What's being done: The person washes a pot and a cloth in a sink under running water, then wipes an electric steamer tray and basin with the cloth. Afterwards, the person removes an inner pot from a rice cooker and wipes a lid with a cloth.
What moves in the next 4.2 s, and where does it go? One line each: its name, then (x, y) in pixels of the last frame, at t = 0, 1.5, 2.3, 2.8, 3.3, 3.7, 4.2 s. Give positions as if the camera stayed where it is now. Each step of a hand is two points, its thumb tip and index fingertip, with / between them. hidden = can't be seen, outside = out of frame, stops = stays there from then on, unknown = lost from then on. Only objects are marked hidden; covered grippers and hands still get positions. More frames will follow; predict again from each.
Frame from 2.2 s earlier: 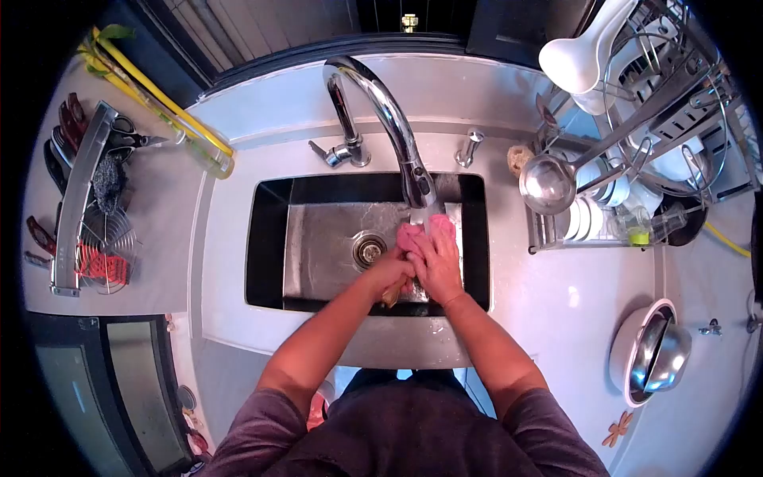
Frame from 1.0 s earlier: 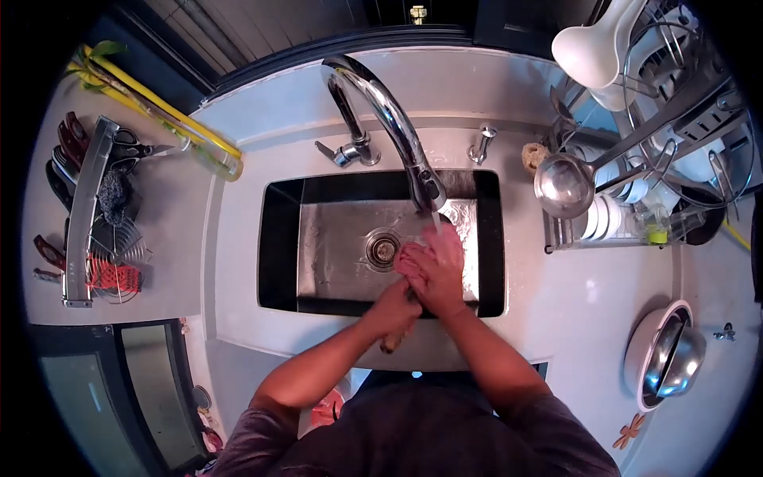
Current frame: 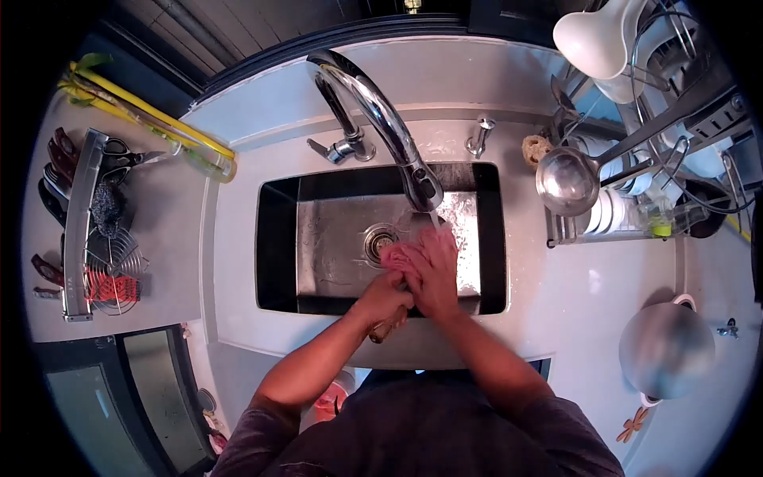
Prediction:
steel saucepan with wooden handle: (417, 229) (428, 268) (430, 259) (430, 261) (431, 263) (408, 227) (413, 244)
pink dishcloth: (407, 254) (421, 224) (420, 214) (417, 218) (419, 216) (464, 234) (404, 217)
left hand: (410, 303)/(418, 272) (411, 305)/(412, 266) (420, 305)/(425, 277) (416, 308)/(422, 276) (393, 328)/(399, 282) (371, 272)/(387, 257) (419, 289)/(424, 279)
right hand: (412, 264)/(414, 247) (412, 230)/(420, 226) (425, 217)/(421, 223) (416, 217)/(423, 219) (419, 210)/(416, 216) (467, 212)/(454, 204) (410, 219)/(408, 214)

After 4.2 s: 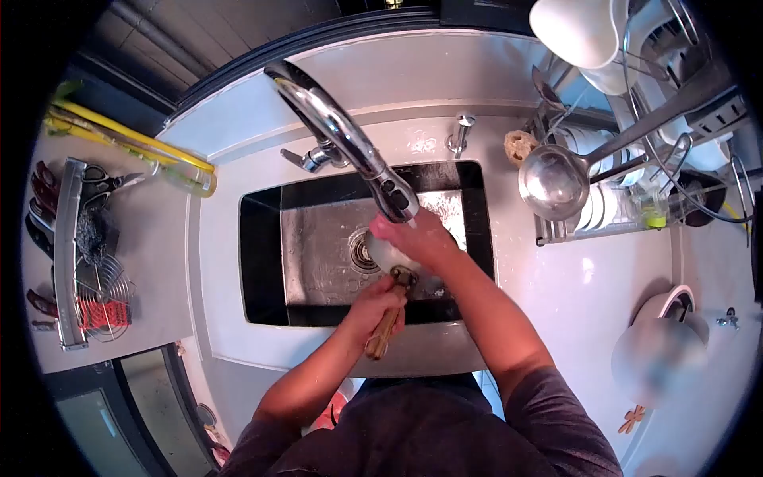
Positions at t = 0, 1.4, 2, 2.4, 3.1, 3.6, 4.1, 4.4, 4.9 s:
steel saucepan with wooden handle: (393, 253) (392, 251) (359, 236) (387, 236) (394, 253) (414, 251) (453, 218) (464, 214) (462, 222)
pink dishcloth: (383, 225) (453, 235) (393, 231) (436, 251) (421, 256) (421, 234) (434, 244) (428, 231) (416, 274)
left hand: (402, 299)/(407, 288) (378, 311)/(373, 289) (353, 313)/(345, 307) (362, 309)/(351, 287) (357, 313)/(354, 300) (372, 296)/(370, 285) (425, 208)/(426, 206) (426, 202)/(430, 207) (414, 189)/(409, 181)
right hand: (389, 227)/(387, 222) (454, 225)/(416, 228) (395, 255)/(390, 232) (391, 275)/(392, 264) (412, 269)/(415, 264) (419, 242)/(426, 227) (441, 252)/(438, 218) (426, 242)/(433, 208) (413, 240)/(417, 223)

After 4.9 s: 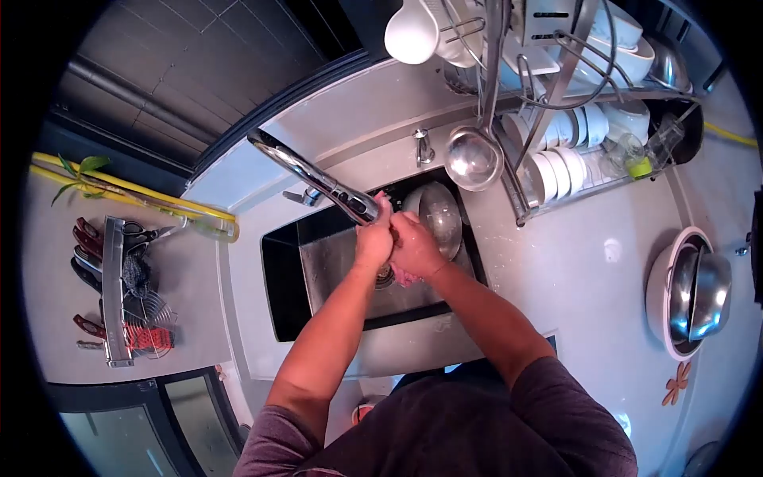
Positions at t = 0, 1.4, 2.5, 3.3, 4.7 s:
steel saucepan with wooden handle: (434, 219) (386, 238) (365, 265) (350, 283) (313, 343)
pink dishcloth: (404, 272) (458, 271) (461, 278) stops
left hand: (383, 200)/(383, 195) (385, 323)/(390, 317) (382, 334)/(391, 333) (302, 201)/(293, 186) (266, 281)/(275, 280)
right hand: (391, 242)/(391, 226) (447, 293)/(449, 288) (371, 303)/(379, 312) (394, 344)/(395, 314) (392, 376)/(398, 365)

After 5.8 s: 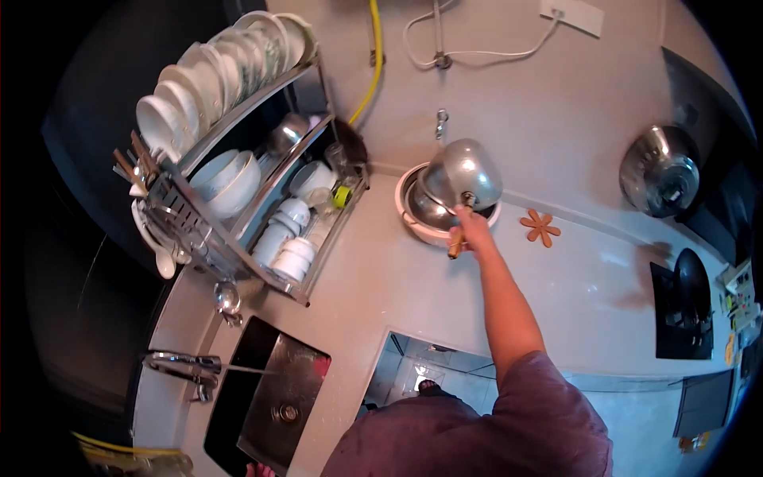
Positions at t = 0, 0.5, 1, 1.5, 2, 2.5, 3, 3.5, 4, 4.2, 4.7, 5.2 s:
steel saucepan with wooden handle: (465, 175) (458, 192) stops
pink dishcloth: (321, 366) (321, 366) (321, 366) (324, 365) (274, 371) (257, 377) (268, 364) (267, 376) (265, 377) (273, 370) (275, 383) (257, 382)
left hand: (245, 464)/(253, 462) (241, 459)/(246, 457) (247, 395)/(252, 393) (325, 368)/(325, 358) (263, 363)/(266, 363) (229, 363)/(231, 359) (244, 354)/(245, 354) (249, 365)/(247, 364) (242, 377)/(241, 373) (250, 378)/(251, 374) (254, 384)/(259, 380) (248, 388)/(248, 380)
right hand: (458, 206)/(457, 220) (477, 223)/(472, 230) (465, 281)/(463, 288) (461, 337)/(464, 336) (346, 377)/(348, 369) (257, 368)/(253, 365) (281, 365)/(278, 364) (269, 365)/(276, 363) (274, 355)/(280, 362) (258, 357)/(258, 366) (274, 367)/(273, 363) (265, 385)/(261, 375)

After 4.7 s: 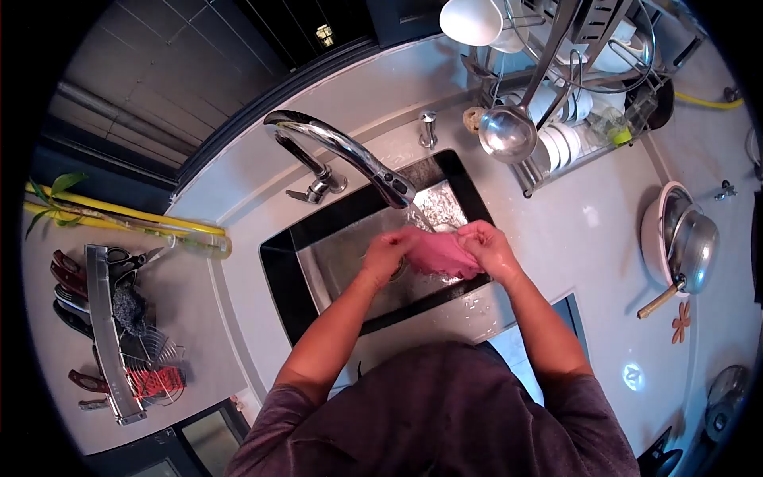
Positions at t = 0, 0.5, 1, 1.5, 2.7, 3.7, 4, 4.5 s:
pink dishcloth: (439, 253) (439, 247) (435, 240) (428, 229) (433, 242) (438, 213) (433, 209) (400, 229)
left hand: (413, 237)/(419, 235) (420, 250)/(425, 240) (411, 247)/(419, 239) (398, 224)/(397, 213) (426, 247)/(429, 231) (435, 198)/(438, 196) (411, 210)/(414, 200) (429, 231)/(433, 231)
right hand: (460, 241)/(460, 233) (439, 257)/(444, 243) (430, 248)/(422, 232) (448, 236)/(449, 230) (431, 241)/(436, 231) (454, 233)/(444, 240) (452, 214)/(436, 209) (397, 232)/(406, 224)

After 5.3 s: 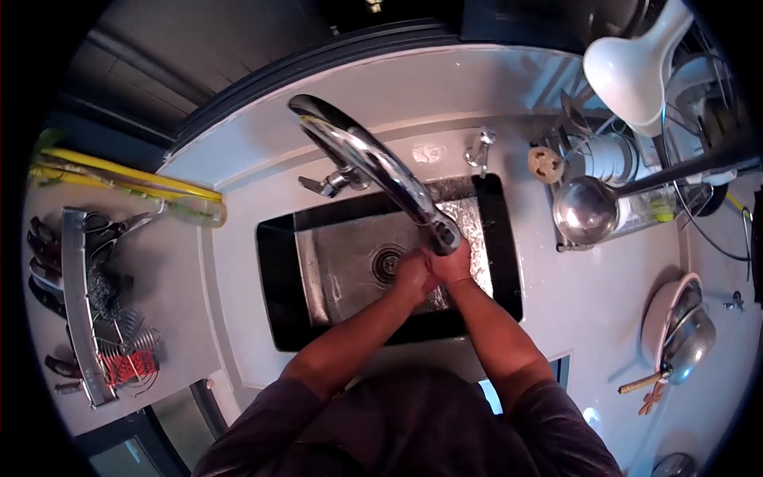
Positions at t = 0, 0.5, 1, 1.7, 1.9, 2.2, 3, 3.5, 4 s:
pink dishcloth: (427, 264) (342, 306) (329, 304) (363, 324) (353, 320) (383, 345) (374, 308) (365, 295) outside
left hand: (427, 248)/(433, 247) (345, 300)/(346, 294) (293, 313)/(301, 301) (341, 314)/(339, 297) (361, 327)/(354, 303) (320, 334)/(323, 315) (378, 234)/(381, 248) (338, 238)/(358, 254) outside
right hand: (429, 238)/(435, 233) (298, 218)/(293, 198) (338, 270)/(340, 267) (385, 309)/(376, 317) (384, 311)/(358, 321) (398, 293)/(345, 306) (355, 288)/(361, 292) (362, 316)/(366, 280) (299, 471)/(269, 450)

